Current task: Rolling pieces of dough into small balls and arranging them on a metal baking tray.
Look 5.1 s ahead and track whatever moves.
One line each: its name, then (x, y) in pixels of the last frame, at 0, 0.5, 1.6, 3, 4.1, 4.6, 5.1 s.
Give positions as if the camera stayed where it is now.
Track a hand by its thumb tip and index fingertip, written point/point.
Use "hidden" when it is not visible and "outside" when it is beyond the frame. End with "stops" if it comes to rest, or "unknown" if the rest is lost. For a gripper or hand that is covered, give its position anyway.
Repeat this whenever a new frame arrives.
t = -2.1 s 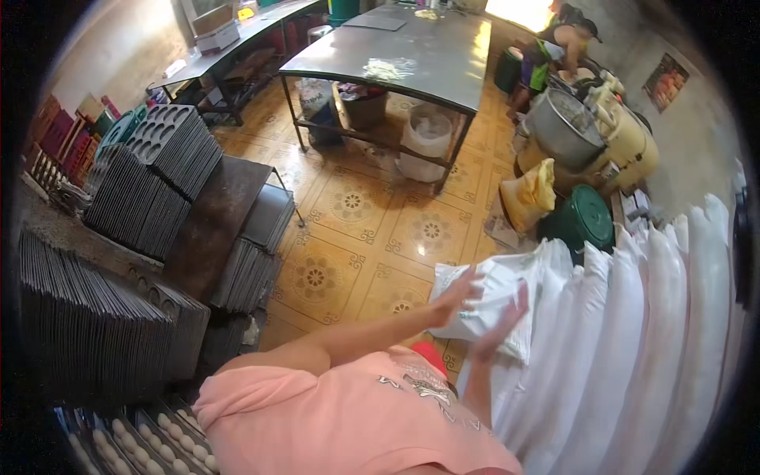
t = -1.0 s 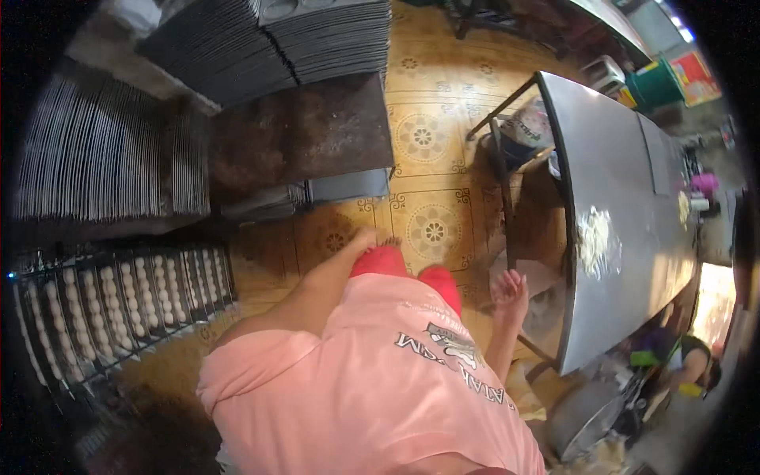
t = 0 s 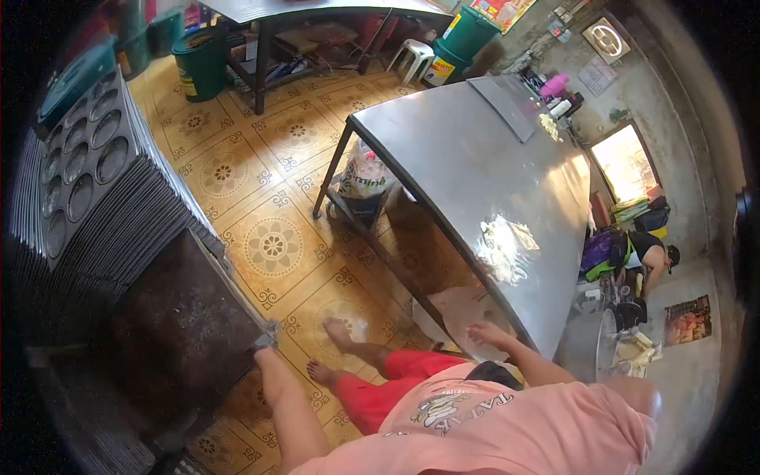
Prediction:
metal baking tray: (264, 337) (263, 336) (259, 348) (279, 443) (322, 137) (320, 58) (359, 34)
left hand: (265, 322)/(260, 322) (267, 322)/(262, 320) (259, 340)/(265, 348) (322, 446)/(320, 446) (241, 211)/(239, 209) (250, 65)/(253, 71) (310, 30)/(308, 38)
right hand: (468, 331)/(466, 332) (475, 346)/(474, 345) (459, 302)/(462, 304) (352, 313)/(352, 315) (382, 107)/(389, 133) (397, 73)/(384, 97) (416, 57)/(416, 81)

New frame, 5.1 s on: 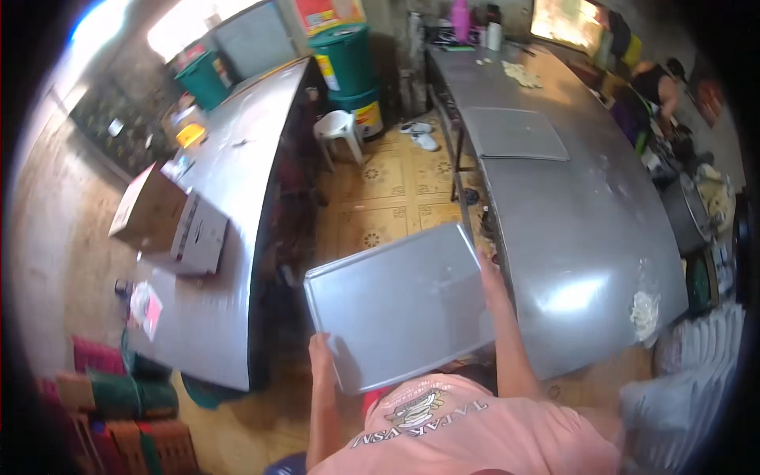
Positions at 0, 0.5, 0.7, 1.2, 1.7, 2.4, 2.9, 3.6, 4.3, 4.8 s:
metal baking tray: (398, 306) (421, 184) (464, 156) (513, 143) (513, 130) stops
crumpled patterned rag: hidden hidden hidden hidden (358, 20) (349, 20) (383, 27) (414, 38) (406, 36) (360, 25)
left hand: (323, 337)/(328, 336) (359, 200)/(363, 206) (408, 164)/(408, 175) (480, 147)/(471, 158) (428, 92)/(426, 93) (345, 22)/(348, 28) (389, 30)/(391, 36) (391, 29)/(407, 35) (409, 30)/(408, 33) (361, 18)/(360, 18)
right hand: (478, 251)/(485, 255) (499, 159)/(504, 184) (533, 138)/(537, 165) (557, 145)/(564, 155) (523, 123)/(534, 126) (438, 49)/(443, 51) (392, 29)/(396, 30) (428, 30)/(426, 37) (435, 30)/(417, 26) (422, 48)/(424, 55)

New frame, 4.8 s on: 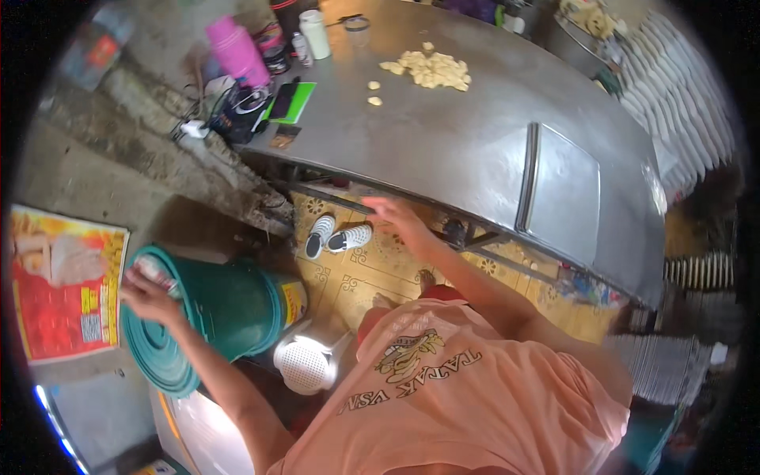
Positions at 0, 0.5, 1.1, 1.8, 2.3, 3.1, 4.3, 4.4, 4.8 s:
metal baking tray: (563, 194) (563, 194) (551, 199) (559, 178) stops
crumpled patterned rag: (154, 275) (139, 289) stops
left hand: (141, 270)/(138, 271) (345, 175)/(360, 156) (516, 171)/(500, 188) (532, 112)/(516, 105) (441, 79)/(431, 83) (425, 131)/(418, 134) (402, 149)/(402, 145) (390, 145)/(388, 141) (398, 147)/(397, 144)
right hand: (379, 206)/(364, 202) (371, 244)/(374, 195) (588, 205)/(583, 219) (515, 155)/(490, 146) (471, 154)/(485, 137) (442, 84)/(445, 85) (453, 146)/(453, 143) (465, 142)/(465, 141) (463, 145)/(463, 141)

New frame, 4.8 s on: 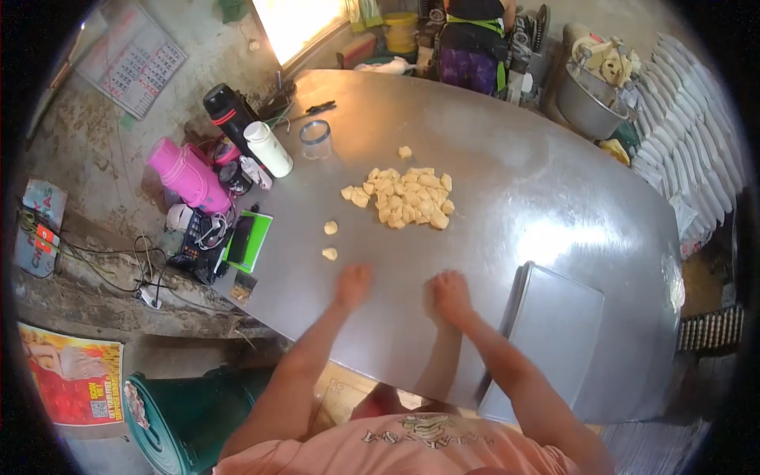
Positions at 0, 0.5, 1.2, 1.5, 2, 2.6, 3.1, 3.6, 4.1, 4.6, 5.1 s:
small dough ball: hidden hidden hidden (356, 299) (540, 294) (543, 301) stops
small dough ball: hidden hidden hidden (447, 311) (561, 297) (557, 303) stops
small dough ball: hidden hidden hidden hidden hidden hidden (368, 262) (376, 298) hidden hidden hidden
left hand: (365, 294)/(365, 289) (361, 302)/(361, 295) (384, 307)/(379, 296) (360, 305)/(357, 289) (537, 303)/(535, 294) (409, 203)/(401, 197) (354, 263)/(354, 265) (356, 279)/(363, 286) (348, 301)/(345, 297) (347, 316)/(343, 310) (354, 318)/(351, 316)
right hand: (439, 296)/(439, 290) (451, 311)/(451, 304) (421, 318)/(420, 313) (439, 311)/(443, 307) (558, 304)/(565, 294) (564, 324)/(566, 321) (430, 232)/(434, 223) (433, 280)/(435, 285) (469, 293)/(473, 291) (453, 312)/(456, 308) (446, 319)/(448, 315)

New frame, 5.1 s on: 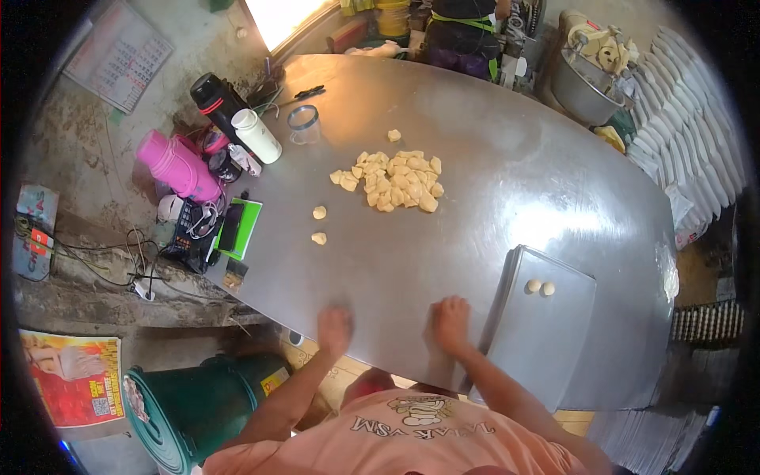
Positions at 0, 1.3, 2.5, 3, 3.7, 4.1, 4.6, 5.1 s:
left hand: (345, 302)/(342, 300) (327, 305)/(324, 298) (534, 304)/(532, 292) (535, 283)/(532, 272) (531, 301)/(531, 290) (441, 196)/(433, 188) (420, 319)/(413, 321) (372, 298)/(370, 294)
right hand: (436, 302)/(439, 299) (443, 304)/(443, 297) (540, 307)/(543, 298) (543, 290)/(547, 277) (541, 305)/(546, 295) (558, 341)/(558, 342) (439, 228)/(441, 217) (427, 215)/(431, 213)

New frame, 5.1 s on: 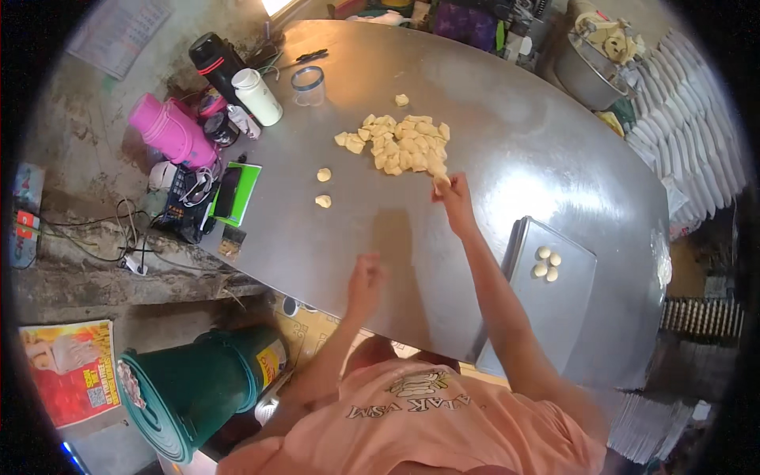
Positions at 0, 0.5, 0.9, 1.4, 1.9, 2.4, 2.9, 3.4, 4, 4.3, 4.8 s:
small dough ball: hidden hidden hidden hidden hidden hidden hidden hidden (341, 262) (497, 279) (533, 287)
small dough ball: (441, 179) hidden hidden hidden hidden hidden hidden hidden (438, 274) (528, 289) (538, 285)
left hand: (379, 263)/(377, 259) (426, 237)/(425, 234) (349, 255)/(345, 242) (347, 260)/(347, 249) (347, 252)/(343, 249) (349, 242)/(345, 241) (345, 237)/(341, 234) (346, 245)/(342, 241) (352, 260)/(351, 249) (491, 286)/(492, 275) (530, 293)/(531, 282)
right hand: (437, 180)/(440, 178) (426, 260)/(411, 266) (456, 280)/(459, 278) (452, 269)/(455, 267) (426, 267)/(429, 261) (427, 258)/(428, 253) (437, 253)/(437, 247) (436, 262)/(438, 257) (436, 275)/(439, 271) (524, 295)/(532, 285) (537, 288)/(543, 280)

